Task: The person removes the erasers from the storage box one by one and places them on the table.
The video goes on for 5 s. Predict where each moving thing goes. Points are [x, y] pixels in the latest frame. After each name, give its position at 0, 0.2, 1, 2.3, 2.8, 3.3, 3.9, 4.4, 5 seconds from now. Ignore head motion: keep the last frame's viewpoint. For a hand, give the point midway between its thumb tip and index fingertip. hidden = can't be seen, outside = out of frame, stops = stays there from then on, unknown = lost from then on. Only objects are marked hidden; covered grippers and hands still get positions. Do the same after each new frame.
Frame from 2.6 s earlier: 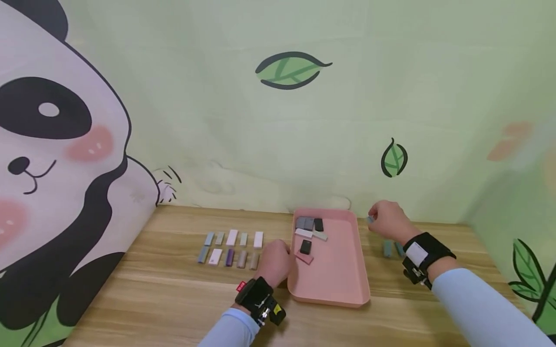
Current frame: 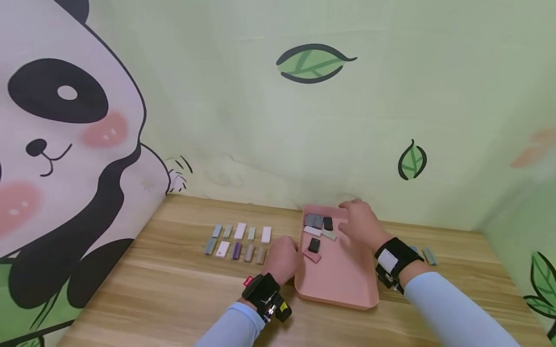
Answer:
pale gray eraser: [328, 234] [328, 234] [324, 232] [329, 242] [375, 226] [435, 237] [442, 251] stops
right hand: [332, 212] [322, 221] [317, 228] [322, 236] [363, 222] [417, 233] [427, 245] stops

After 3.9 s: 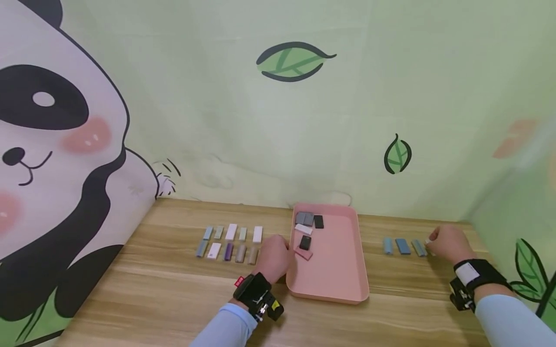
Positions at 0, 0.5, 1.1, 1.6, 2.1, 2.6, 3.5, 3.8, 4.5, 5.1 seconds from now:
black eraser: [305, 242] [305, 242] [305, 242] [305, 242] [305, 242] [305, 242] [309, 246] [328, 231] [407, 228] [442, 237]
right hand: [415, 237] [414, 238] [416, 238] [385, 219] [314, 226] [297, 234] [303, 238] [319, 228] [391, 223] [425, 232]

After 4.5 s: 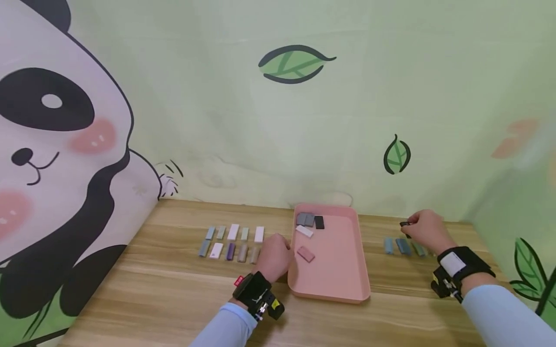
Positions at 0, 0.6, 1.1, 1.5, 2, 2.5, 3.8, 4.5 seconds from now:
black eraser: [407, 227] [442, 237] [444, 240] [442, 242] [441, 244] hidden [443, 248] [443, 248]
right hand: [391, 223] [425, 232] [427, 235] [426, 236] [427, 236] [390, 215] [294, 248] [295, 252]

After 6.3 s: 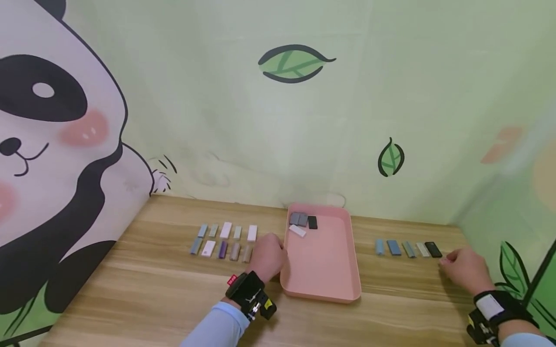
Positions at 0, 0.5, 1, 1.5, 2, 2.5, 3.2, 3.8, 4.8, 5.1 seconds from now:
black eraser: [313, 223] [313, 223] [313, 223] [313, 223] [313, 223] [312, 220] [314, 222] [326, 232] [419, 248] [431, 264]
right hand: [429, 253] [425, 255] [424, 255] [354, 221] [313, 217] [305, 224] [309, 227] [317, 231] [402, 242] [416, 256]

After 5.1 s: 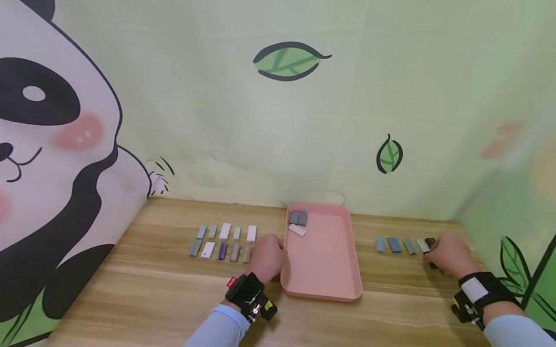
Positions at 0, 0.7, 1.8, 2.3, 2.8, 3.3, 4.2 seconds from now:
right hand: [416, 253] [415, 257] [325, 215] [294, 224] [291, 223] [290, 226] [287, 230]

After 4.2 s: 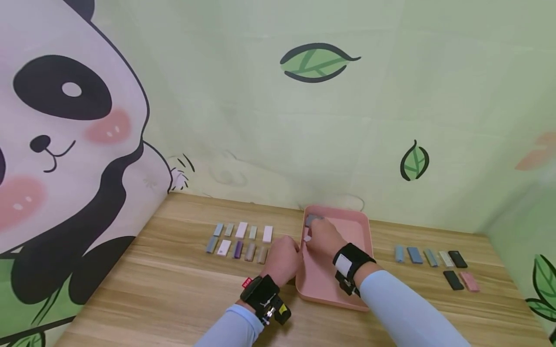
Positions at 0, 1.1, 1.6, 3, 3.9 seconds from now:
white eraser: [308, 238] [384, 237] [435, 244] [436, 279] hidden
right hand: [303, 233] [371, 233] [418, 241] [422, 269] [347, 221]

